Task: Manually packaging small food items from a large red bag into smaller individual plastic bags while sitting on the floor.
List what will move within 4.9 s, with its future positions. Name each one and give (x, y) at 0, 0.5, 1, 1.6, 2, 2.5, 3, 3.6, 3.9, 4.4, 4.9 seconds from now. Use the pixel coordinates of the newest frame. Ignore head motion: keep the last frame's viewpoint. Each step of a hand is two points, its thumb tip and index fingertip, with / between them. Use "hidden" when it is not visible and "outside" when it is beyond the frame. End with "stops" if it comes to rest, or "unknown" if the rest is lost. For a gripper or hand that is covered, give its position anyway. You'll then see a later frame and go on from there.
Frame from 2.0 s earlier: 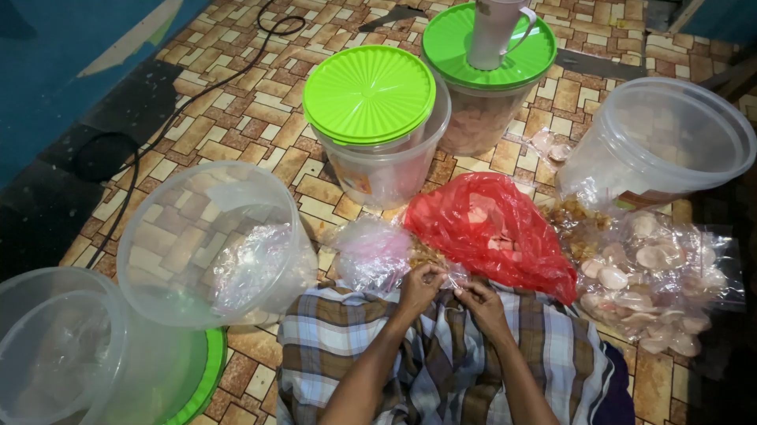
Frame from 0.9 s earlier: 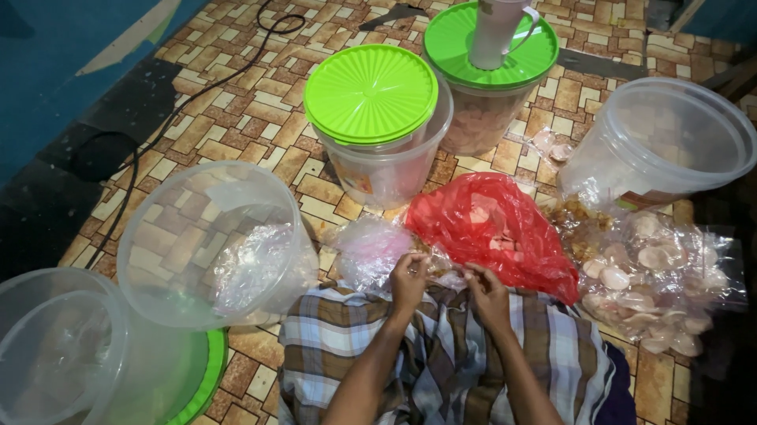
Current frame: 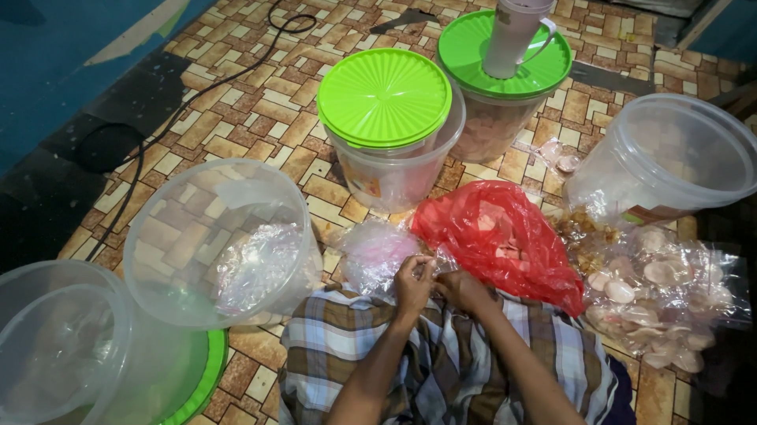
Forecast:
right hand: (433, 286)/(433, 280) (444, 284)/(454, 279) (435, 288)/(444, 282) (439, 286)/(439, 283) (437, 284)/(441, 286) (437, 285)/(440, 292) (436, 287)/(442, 292) (428, 290)/(437, 291) stops

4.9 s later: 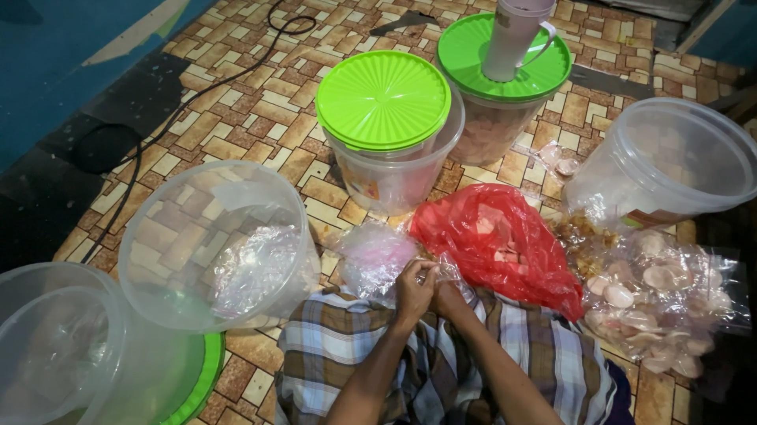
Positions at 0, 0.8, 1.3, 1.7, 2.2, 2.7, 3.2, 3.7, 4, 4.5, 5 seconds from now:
right hand: (423, 301)/(433, 290) (443, 273)/(447, 268) (460, 259)/(461, 254) (459, 263)/(461, 258) (459, 267)/(460, 261) (455, 269)/(461, 260) (458, 263)/(459, 259) (455, 267)/(454, 265) (453, 255)/(452, 267) (453, 264)/(453, 260) (450, 267)/(449, 256)

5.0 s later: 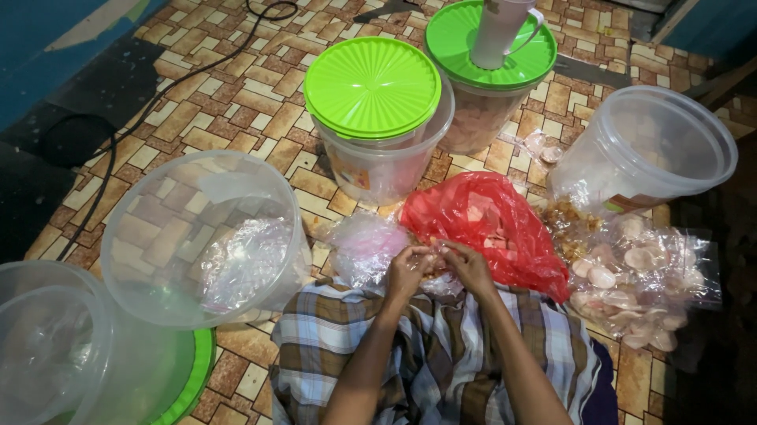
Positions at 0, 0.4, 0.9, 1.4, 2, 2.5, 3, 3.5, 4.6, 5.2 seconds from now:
small clear plastic bag: (435, 260) (433, 261) (433, 262) (439, 274) (444, 277) stops
left hand: (432, 261)/(428, 250) (424, 256)/(423, 251) (424, 257)/(422, 253) (431, 265)/(430, 263) (437, 270)/(437, 267) (439, 270)/(439, 265) (442, 271)/(440, 265) (444, 275)/(444, 269) stops
right hand: (441, 252)/(439, 241) (444, 249)/(449, 239) (459, 271)/(452, 253) (459, 281)/(463, 265) (466, 276)/(457, 272) (464, 279)/(458, 274) (462, 281)/(454, 276) (456, 286)/(454, 275) (458, 285)/(462, 272) (451, 286)/(455, 275)

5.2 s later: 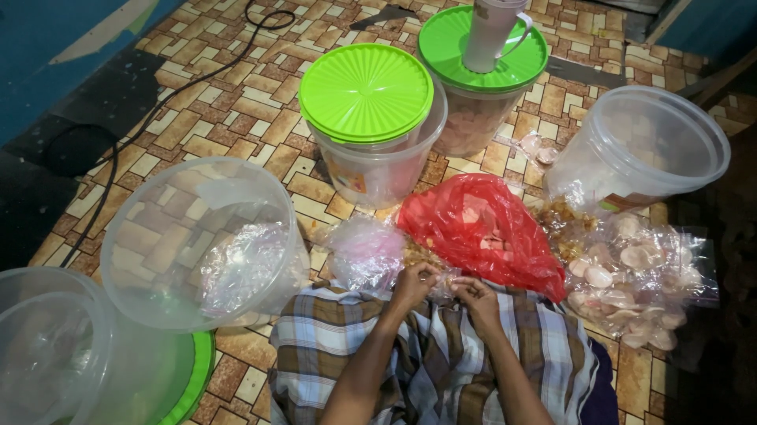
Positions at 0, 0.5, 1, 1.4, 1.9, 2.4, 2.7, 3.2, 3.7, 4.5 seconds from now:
small clear plastic bag: (445, 282) (444, 282) (447, 283) (444, 281) (448, 281) (448, 282) (449, 281) (446, 282) (446, 281) (432, 266)
left hand: (440, 281)/(440, 274) (438, 277)/(438, 271) (444, 284)/(444, 276) (442, 281)/(442, 272) (443, 285)/(442, 277) (446, 286)/(446, 277) (444, 283)/(444, 276) (441, 282)/(440, 275) (441, 282)/(440, 276) (423, 258)/(422, 255)
right hand: (450, 287)/(455, 277) (449, 287)/(453, 277) (450, 283)/(453, 276) (445, 292)/(451, 277) (449, 286)/(451, 279) (450, 284)/(450, 279) (451, 283)/(451, 276) (455, 281)/(455, 269) (453, 282)/(455, 270) (457, 258)/(451, 248)

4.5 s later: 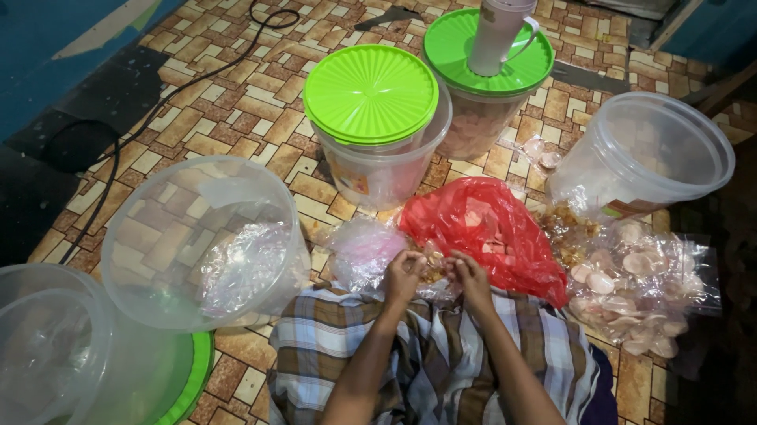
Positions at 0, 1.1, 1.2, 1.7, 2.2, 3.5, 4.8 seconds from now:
right hand: (459, 260)/(453, 249) (422, 280)/(432, 277) (417, 275)/(428, 270) (424, 277)/(433, 277) (424, 274)/(434, 278) (420, 263)/(429, 274) (439, 261)/(435, 255)

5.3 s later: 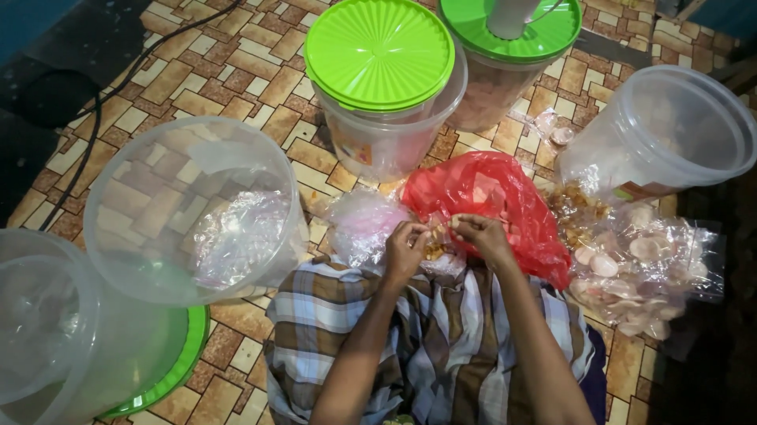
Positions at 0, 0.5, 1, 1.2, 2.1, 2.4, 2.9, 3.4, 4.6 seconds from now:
small clear plastic bag: (435, 236) (439, 233) (440, 235) (440, 238) (442, 253) stops
left hand: (429, 235)/(427, 232) (430, 236)/(429, 232) (434, 240)/(431, 233) (435, 242)/(431, 232) (430, 255)/(437, 250) (430, 255)/(435, 248) (433, 258)/(439, 249) (434, 253)/(436, 244) (439, 253)/(423, 222)
right hand: (453, 226)/(457, 215) (455, 229)/(452, 221) (447, 235)/(450, 224) (447, 236)/(448, 226) (447, 250)/(450, 245) (449, 252)/(451, 245) (446, 255)/(450, 247) (452, 254)/(456, 248) (459, 252)/(460, 247)

